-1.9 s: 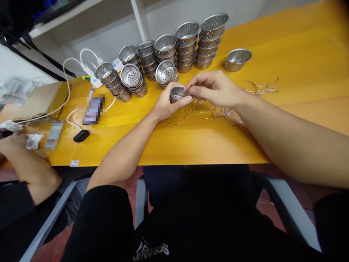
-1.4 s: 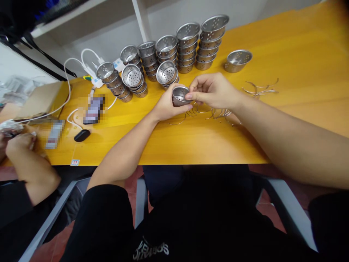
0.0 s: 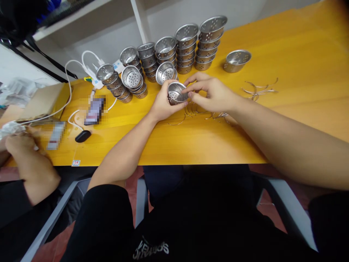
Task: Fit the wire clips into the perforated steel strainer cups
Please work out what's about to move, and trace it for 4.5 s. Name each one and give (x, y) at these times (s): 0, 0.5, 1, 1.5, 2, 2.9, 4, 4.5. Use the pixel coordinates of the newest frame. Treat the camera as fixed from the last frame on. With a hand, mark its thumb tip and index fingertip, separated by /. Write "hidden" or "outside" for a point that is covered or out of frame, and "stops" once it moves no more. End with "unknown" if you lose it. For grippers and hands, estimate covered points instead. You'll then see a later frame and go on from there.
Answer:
perforated steel strainer cup: (177, 93) (176, 92) (177, 92) (178, 91) (198, 69) (188, 87) (195, 68) (184, 79)
short stack of strainer cups: (166, 73) (166, 73) (166, 73) (166, 73) (166, 73) (169, 81) (175, 87) (182, 93)
left hand: (189, 102)/(179, 81) (188, 102)/(177, 82) (188, 103)/(177, 81) (189, 104)/(178, 78) (178, 87)/(158, 62) (176, 89)/(166, 72) (182, 93)/(175, 78) (190, 99)/(184, 79)
right hand: (182, 102)/(180, 96) (181, 95)/(178, 95) (180, 99)/(177, 97) (178, 109)/(175, 85) (189, 84)/(198, 58) (185, 102)/(183, 76) (190, 76)/(196, 54) (181, 88)/(177, 70)

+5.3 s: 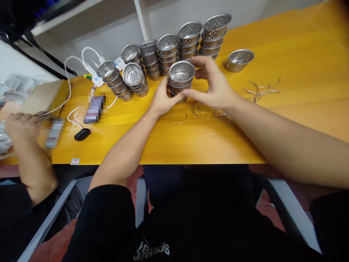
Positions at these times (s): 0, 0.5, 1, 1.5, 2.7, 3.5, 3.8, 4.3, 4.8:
perforated steel strainer cup: (182, 74) (161, 68) (147, 63) stops
perforated steel strainer cup: (240, 60) (240, 60) (240, 60) (240, 60) (212, 71) (175, 87) (173, 86) (169, 85) (170, 86)
short stack of strainer cups: (180, 88) (163, 81) (151, 78) stops
left hand: (186, 92)/(178, 77) (173, 82)/(155, 68) (191, 99)/(195, 75) (184, 99)/(184, 84) (183, 97)/(180, 78) (183, 93)/(173, 70) (181, 92)/(170, 69) (178, 88)/(168, 69) (178, 89)/(167, 70)
right hand: (183, 98)/(182, 62) (184, 98)/(182, 80) (188, 82)/(187, 71) (195, 75)/(191, 66) (202, 83)/(211, 65) (205, 106)/(207, 95) (203, 104)/(207, 99) (207, 101)/(212, 99) unknown

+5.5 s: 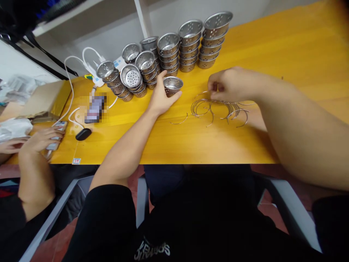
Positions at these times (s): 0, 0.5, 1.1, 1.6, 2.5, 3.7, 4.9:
perforated steel strainer cup: (173, 86) (178, 86) (179, 89) (182, 90) (182, 91) (180, 87) (178, 84)
curved wire clip: (206, 92) (204, 80) (192, 78) (188, 84) (185, 90) (187, 83) hidden
left hand: (179, 93)/(167, 71) (181, 96)/(173, 74) (186, 98)/(179, 78) (192, 102)/(182, 79) (191, 104)/(185, 83) (189, 98)/(180, 78) (183, 95)/(175, 70)
right hand: (214, 95)/(210, 94) (203, 83)/(202, 83) (187, 80)/(190, 81) (182, 86)/(185, 84) (182, 89)/(191, 87) (184, 95)/(191, 81) (189, 96)/(185, 79)

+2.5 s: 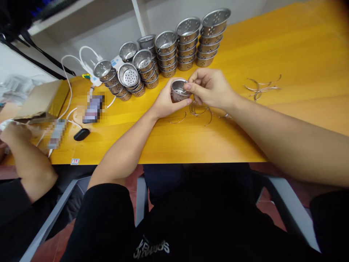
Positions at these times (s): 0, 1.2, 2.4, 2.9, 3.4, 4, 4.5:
perforated steel strainer cup: (180, 90) (178, 86) (176, 83) (136, 53) (95, 64) stops
curved wire clip: (183, 89) (185, 82) hidden hidden hidden hidden hidden
left hand: (189, 103)/(184, 82) (187, 97)/(179, 76) (181, 94)/(173, 69) (147, 68)/(120, 37) (102, 72)/(83, 61) (112, 66)/(74, 44) (183, 99)/(184, 95)
right hand: (179, 88)/(189, 86) (182, 94)/(189, 79) (186, 95)/(183, 77) (187, 89)/(187, 79) (188, 88)/(187, 82) (188, 89)/(187, 82) (201, 66)/(213, 53)

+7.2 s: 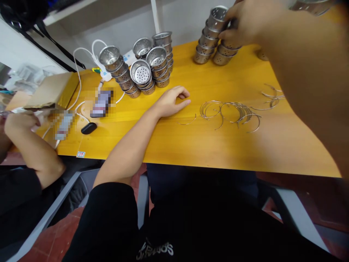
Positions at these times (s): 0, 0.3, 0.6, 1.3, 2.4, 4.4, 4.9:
tall stack of strainer cups: (230, 45) (237, 46) (241, 27) stops
tall stack of strainer cups: (210, 36) (219, 31) (216, 29) stops
stack of strainer cups: (164, 44) (164, 44) (164, 44) (186, 42) (196, 36) stops
stack of strainer cups: (142, 49) (142, 49) (142, 49) (142, 49) (147, 49) (169, 36) (169, 36)

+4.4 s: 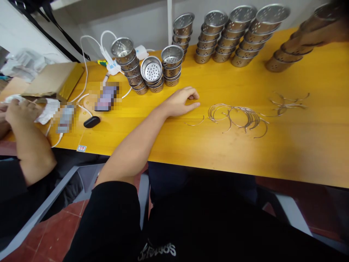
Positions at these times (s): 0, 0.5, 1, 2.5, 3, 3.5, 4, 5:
perforated steel strainer cup: hidden hidden hidden (193, 87) (193, 87) (192, 86) (191, 85) (200, 92)
curved wire clip: hidden hidden hidden hidden (210, 111) (214, 102) (216, 102) (209, 85)
left hand: (195, 105)/(197, 101) (195, 105)/(197, 101) (201, 104)/(205, 81) (198, 98)/(194, 79) (199, 98)/(194, 79) (197, 98)/(191, 77) (196, 96)/(193, 77) (205, 104)/(201, 84)

